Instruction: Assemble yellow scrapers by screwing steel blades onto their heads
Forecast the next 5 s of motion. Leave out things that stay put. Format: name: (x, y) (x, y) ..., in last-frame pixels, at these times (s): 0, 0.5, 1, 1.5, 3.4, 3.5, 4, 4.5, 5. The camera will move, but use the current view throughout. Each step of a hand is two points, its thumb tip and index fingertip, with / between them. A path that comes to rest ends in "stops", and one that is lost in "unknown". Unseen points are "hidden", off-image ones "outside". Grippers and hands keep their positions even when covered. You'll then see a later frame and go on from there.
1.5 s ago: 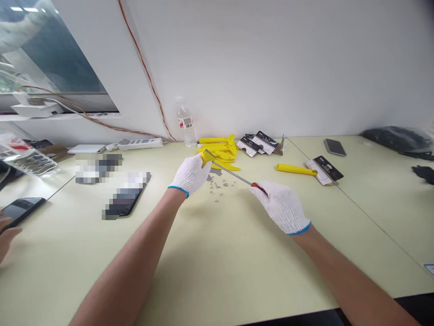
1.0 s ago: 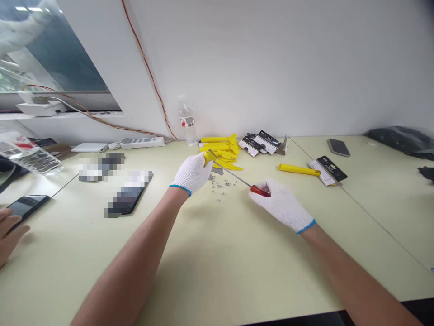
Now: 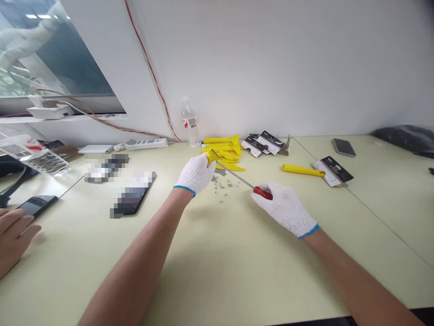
yellow plastic scraper: (212, 158) (210, 159) (211, 159) (213, 161) (215, 160) (213, 158) (195, 171) (193, 169) (197, 164)
red-handled screwdriver: (255, 189) (254, 188) (258, 188) (263, 189) (259, 189) (260, 188) (278, 177) (279, 180) (280, 185)
left hand: (215, 164)/(215, 168) (214, 166)/(214, 169) (216, 165)/(210, 173) (215, 167)/(213, 173) (217, 164)/(216, 169) (217, 163)/(216, 168) (213, 151)/(212, 161) (204, 144)/(206, 142) (210, 153)/(205, 137)
right hand: (255, 193)/(264, 198) (257, 191)/(260, 192) (257, 191)/(266, 201) (268, 190)/(268, 205) (266, 190)/(264, 204) (265, 188)/(264, 202) (280, 176)/(279, 183) (279, 179)/(283, 183) (243, 179)/(245, 185)

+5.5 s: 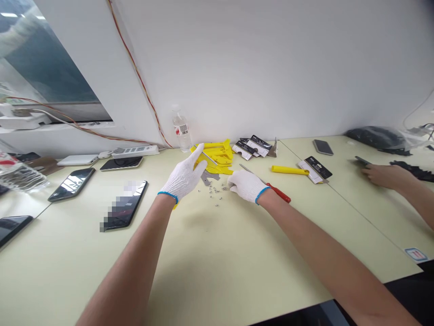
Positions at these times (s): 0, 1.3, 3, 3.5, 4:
yellow plastic scraper: (194, 165) (223, 170) (196, 172) (196, 159) (198, 160)
red-handled screwdriver: (269, 186) (269, 186) (243, 198) (252, 176) (242, 169)
left hand: (203, 163)/(202, 147) (224, 178)/(219, 178) (212, 168)/(216, 165) (202, 162)/(201, 159) (203, 164)/(201, 162)
right hand: (368, 136)/(378, 174) outside/(428, 175) (235, 199)/(242, 201) (251, 189)/(252, 191) (224, 197)/(221, 198)

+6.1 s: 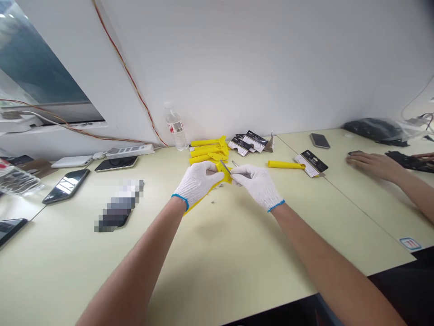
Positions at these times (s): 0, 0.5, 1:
yellow plastic scraper: (216, 177) (225, 173) (228, 175)
left hand: (225, 175)/(221, 179) (231, 180)/(229, 183) (230, 183)/(233, 183)

